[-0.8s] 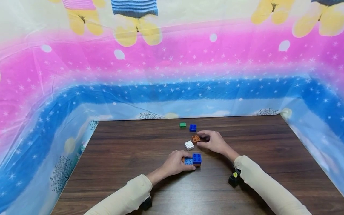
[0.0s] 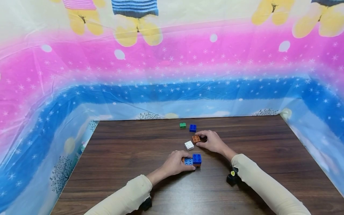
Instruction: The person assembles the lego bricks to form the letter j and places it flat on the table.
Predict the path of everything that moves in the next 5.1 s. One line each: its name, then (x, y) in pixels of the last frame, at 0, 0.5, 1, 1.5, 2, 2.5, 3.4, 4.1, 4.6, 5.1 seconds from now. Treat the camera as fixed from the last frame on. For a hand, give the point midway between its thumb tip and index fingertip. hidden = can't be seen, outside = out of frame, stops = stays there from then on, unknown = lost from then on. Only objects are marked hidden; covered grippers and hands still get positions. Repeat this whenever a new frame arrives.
orange square lego brick: (196, 139) (197, 138) (198, 138) (200, 137) (200, 138) (199, 139) (200, 143) (199, 148) (198, 152) (197, 154)
right hand: (191, 137) (192, 137) (194, 136) (194, 136) (195, 137) (194, 138) (195, 142) (194, 147) (193, 150) (192, 153)

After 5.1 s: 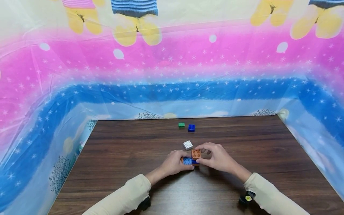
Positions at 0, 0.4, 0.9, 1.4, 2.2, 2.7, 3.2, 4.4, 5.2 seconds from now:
right hand: (191, 152) (191, 153) (191, 154) (191, 155) (192, 155) (191, 154) (191, 154) (198, 144) (193, 141)

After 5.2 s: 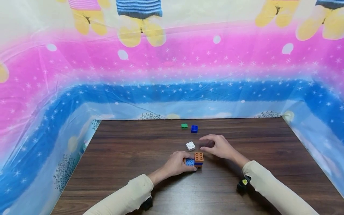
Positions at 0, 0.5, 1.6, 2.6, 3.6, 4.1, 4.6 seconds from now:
white square lego brick: (190, 146) (190, 146) (190, 146) (193, 144) (198, 141) (198, 141) (199, 145)
right hand: (196, 142) (191, 142) (186, 144) (189, 143) (193, 140) (194, 140) (194, 143)

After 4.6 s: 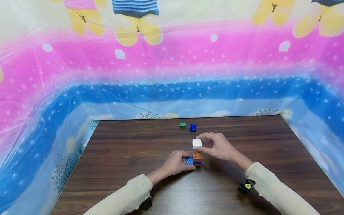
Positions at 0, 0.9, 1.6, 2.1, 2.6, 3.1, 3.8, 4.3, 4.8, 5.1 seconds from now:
white square lego brick: (197, 143) (198, 151) stops
right hand: (193, 142) (194, 150) (194, 151) (193, 152) (193, 152) (193, 152) (193, 152) (194, 150) (198, 146) (198, 140)

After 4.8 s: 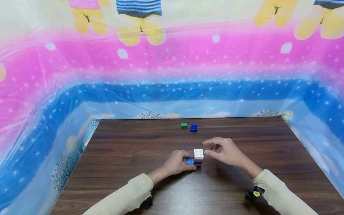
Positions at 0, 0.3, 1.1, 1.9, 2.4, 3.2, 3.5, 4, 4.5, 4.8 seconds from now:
right hand: (199, 146) (199, 140) (195, 131) (193, 125) (190, 125) (190, 126) (190, 127) (192, 127) stops

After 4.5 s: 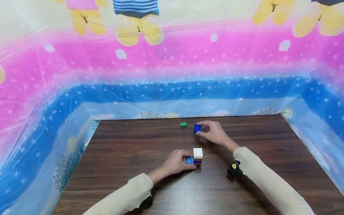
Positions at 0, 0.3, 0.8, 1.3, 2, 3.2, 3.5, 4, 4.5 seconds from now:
dark blue square lego brick: (197, 128) (197, 130) (197, 133) (197, 138) (199, 146) (198, 149) stops
right hand: (192, 127) (192, 129) (191, 132) (192, 137) (193, 144) (193, 148) stops

